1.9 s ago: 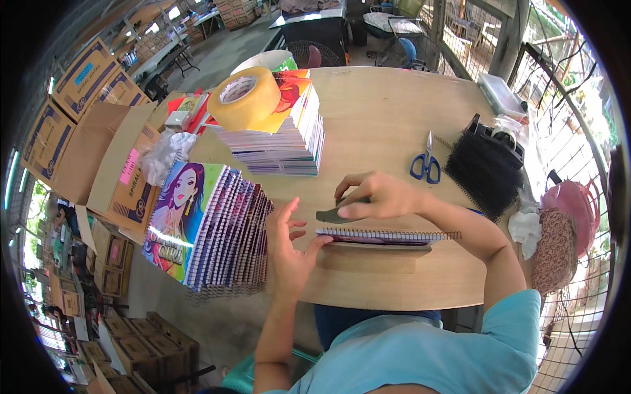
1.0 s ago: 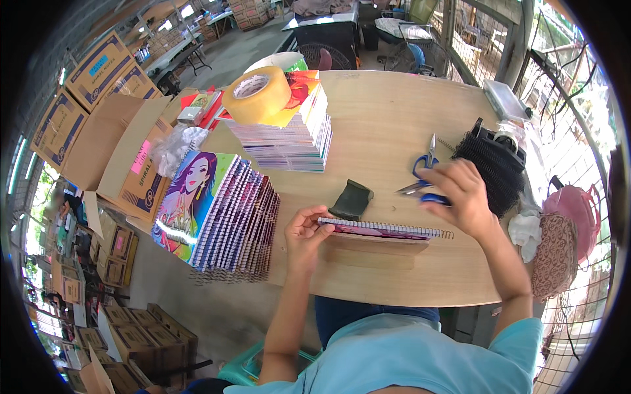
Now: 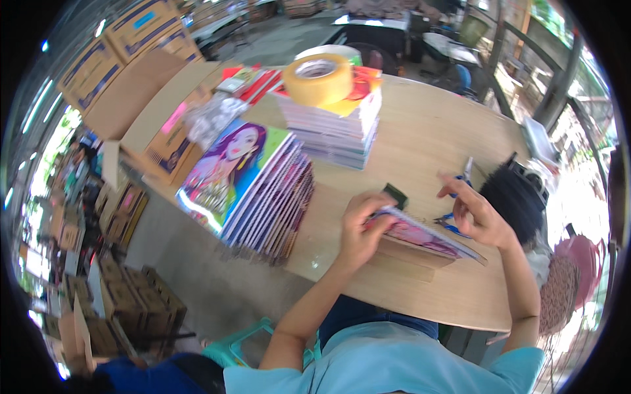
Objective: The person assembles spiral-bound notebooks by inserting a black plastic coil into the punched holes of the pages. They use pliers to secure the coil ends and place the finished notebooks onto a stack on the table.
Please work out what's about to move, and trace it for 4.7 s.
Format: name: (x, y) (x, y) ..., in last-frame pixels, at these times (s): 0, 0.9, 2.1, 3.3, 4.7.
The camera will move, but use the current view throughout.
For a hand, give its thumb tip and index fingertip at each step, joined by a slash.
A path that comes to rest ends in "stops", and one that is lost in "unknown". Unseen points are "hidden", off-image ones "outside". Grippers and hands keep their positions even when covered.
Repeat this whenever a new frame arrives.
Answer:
spiral notebook with purple-haired girl cover: (422, 234) (240, 177) (252, 169) stops
blue-handled cutting pliers: (451, 225) (451, 225) (451, 225) (451, 225) (368, 257)
green open-top cardboard box: (330, 53) (330, 53) (330, 53) (376, 86) (405, 115)
left hand: (395, 219)/(390, 210) (203, 179)/(204, 170) unknown
right hand: (448, 224)/(440, 189) (392, 254)/(378, 197) (314, 205)/(330, 193) (394, 99)/(388, 91) (365, 265)/(367, 243)

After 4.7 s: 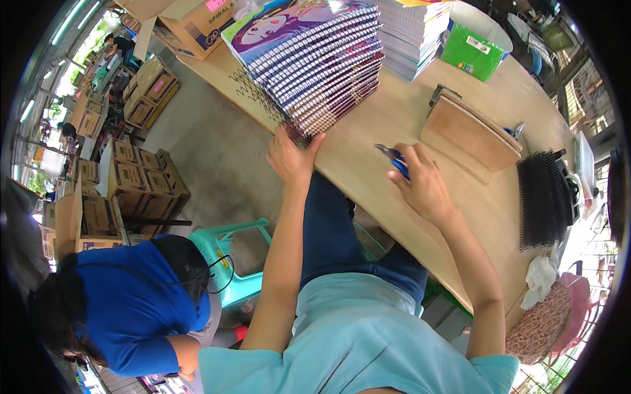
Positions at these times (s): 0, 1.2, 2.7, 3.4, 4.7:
blue-handled cutting pliers: (395, 160) (330, 143) (329, 140) (333, 140) (329, 135)
left hand: (326, 135)/(289, 126) (314, 142)/(301, 137) (309, 141)/(302, 136) (311, 139)/(302, 135) (301, 136)/(294, 128)
right hand: (388, 173)/(397, 150) (327, 153)/(345, 135) (325, 150)/(343, 133) (329, 151)/(350, 134) (322, 149)/(345, 129)

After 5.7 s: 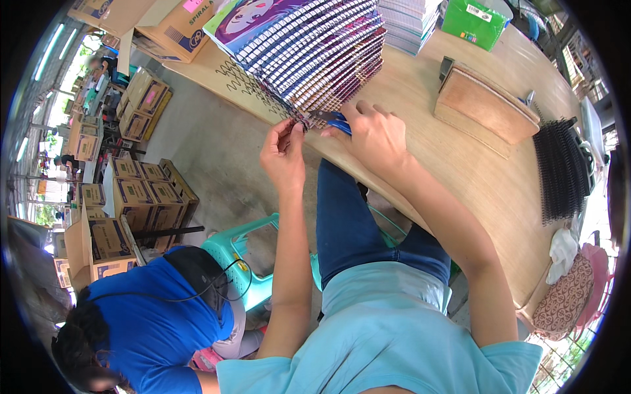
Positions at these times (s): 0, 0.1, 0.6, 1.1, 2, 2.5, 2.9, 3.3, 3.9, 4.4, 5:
blue-handled cutting pliers: (333, 120) (333, 115) (334, 113) (330, 114) (321, 111) (322, 109) (319, 113) (323, 105) (311, 104) (312, 100) (432, 94)
bunch of black coil offcuts: (291, 130) (289, 128) (288, 121) (287, 119) (288, 118) (283, 116) (284, 117) (282, 114) (266, 123) (259, 118) (303, 127)
left hand: (297, 124)/(291, 119) (296, 122)/(290, 118) (294, 115)/(291, 113) (293, 114)/(288, 111) (294, 115)/(288, 111) (290, 116)/(283, 108) (289, 117)/(283, 110) (286, 112)/(282, 107) (278, 112)/(274, 110) (271, 108)/(266, 104) (313, 120)/(311, 109)
right hand: (325, 136)/(350, 114) (324, 132)/(350, 110) (326, 129)/(349, 104) (322, 129)/(346, 108) (316, 126)/(341, 104) (318, 126)/(343, 101) (313, 132)/(339, 110) (318, 122)/(344, 96) (307, 125)/(333, 97) (307, 119)/(336, 94) (411, 94)/(423, 81)

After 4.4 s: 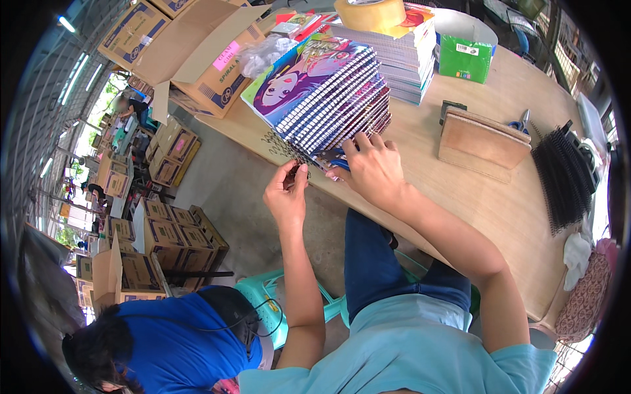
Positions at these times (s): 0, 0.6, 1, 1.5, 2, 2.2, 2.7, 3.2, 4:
blue-handled cutting pliers: (335, 159) (427, 144) (582, 126) (558, 117) (414, 163) (371, 168) (336, 158) (339, 157) (335, 152)
green open-top cardboard box: (466, 50) (466, 50) (466, 50) (481, 59) (472, 65) stops
bunch of black coil offcuts: (292, 174) (329, 181) (465, 19) hidden hidden hidden hidden hidden hidden
left hand: (302, 166)/(297, 162) (337, 175)/(335, 166) (462, 19)/(451, 5) (478, 70)/(476, 44) (449, 348)/(492, 268) (297, 228)/(240, 206) (304, 155)/(296, 152) (300, 155)/(295, 152) (297, 156)/(292, 152)
right hand: (332, 174)/(354, 151) (410, 148)/(420, 133) (589, 122)/(569, 108) (559, 115)/(543, 97) (402, 171)/(410, 147) (361, 185)/(378, 159) (332, 171)/(349, 145) (331, 173)/(351, 153) (328, 168)/(349, 141)

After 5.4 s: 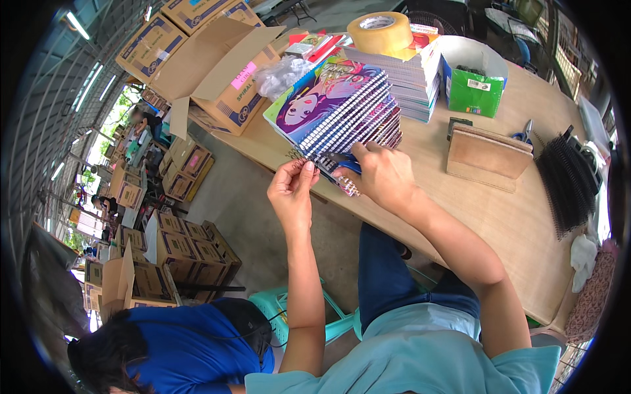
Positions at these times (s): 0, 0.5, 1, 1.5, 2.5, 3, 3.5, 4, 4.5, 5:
blue-handled cutting pliers: (345, 162) (337, 161) (342, 153) (345, 154) (532, 170) (395, 170) (335, 164) (345, 163) (346, 170) (344, 189)
bunch of black coil offcuts: (300, 169) (293, 166) (294, 160) (293, 160) (470, 55) hidden hidden hidden hidden hidden
left hand: (308, 163)/(304, 161) (300, 166)/(292, 156) (297, 163)/(290, 151) (298, 154)/(293, 148) (477, 59)/(466, 51) (330, 87)/(332, 67) (333, 128)/(341, 96) (333, 142)/(342, 97) (328, 140)/(342, 96) (327, 140)/(343, 97)
right hand: (337, 178)/(358, 158) (326, 178)/(349, 151) (331, 172)/(356, 146) (332, 173)/(358, 150) (552, 169)/(521, 144) (394, 184)/(403, 156) (333, 176)/(342, 149) (339, 174)/(349, 156) (337, 176)/(346, 161) (333, 185)/(341, 175)

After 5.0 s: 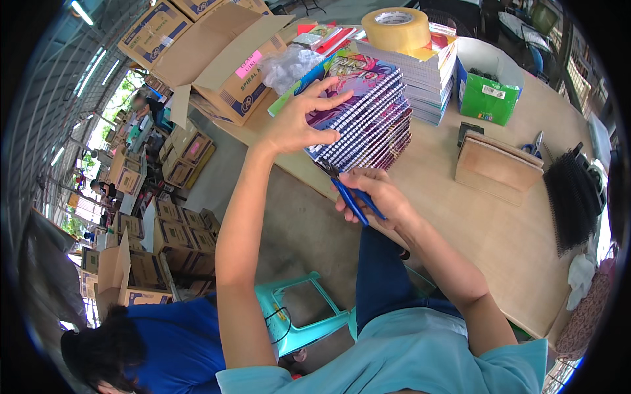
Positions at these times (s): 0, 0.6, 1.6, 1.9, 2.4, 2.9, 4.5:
blue-handled cutting pliers: (349, 193) (352, 190) (348, 196) (352, 182) (353, 187) (355, 189) (373, 206)
right hand: (338, 189)/(346, 179) (344, 180)/(346, 183) (341, 193)/(348, 182) (346, 189)/(360, 173) (349, 193)/(361, 179) (351, 194)/(361, 182) (362, 195)/(366, 192)

